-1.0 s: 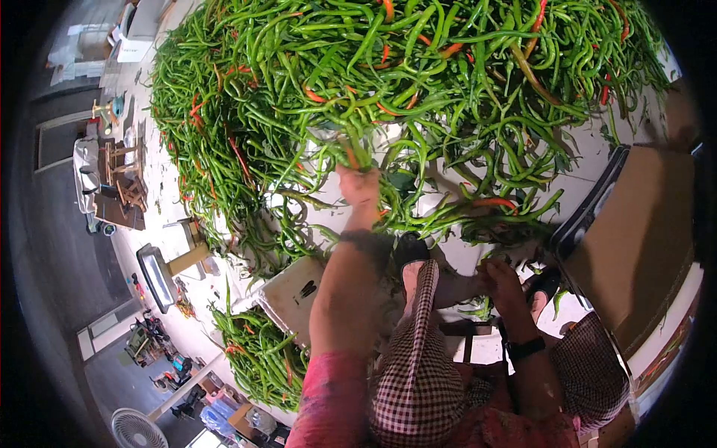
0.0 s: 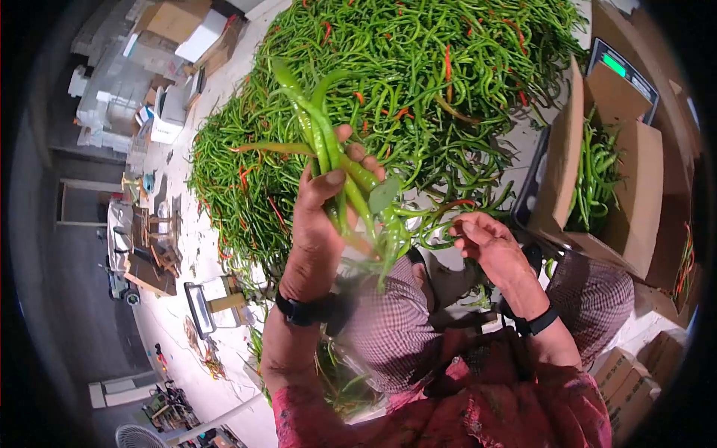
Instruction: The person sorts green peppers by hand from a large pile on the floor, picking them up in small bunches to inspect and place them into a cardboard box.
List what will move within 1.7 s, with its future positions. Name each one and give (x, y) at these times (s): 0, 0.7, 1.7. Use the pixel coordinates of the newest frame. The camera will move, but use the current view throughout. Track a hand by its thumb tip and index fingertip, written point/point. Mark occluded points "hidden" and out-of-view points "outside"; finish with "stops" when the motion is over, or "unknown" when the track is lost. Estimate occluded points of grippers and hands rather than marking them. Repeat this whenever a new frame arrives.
bunch of green peppers: (336, 162) (426, 275) (398, 274)
green leaf: (383, 196) (492, 298) hidden
left hand: (336, 175)/(349, 132) (429, 297)/(439, 235) (414, 289)/(409, 264)
right hand: (468, 222)/(458, 222) (513, 281)/(504, 288) (545, 259)/(550, 262)

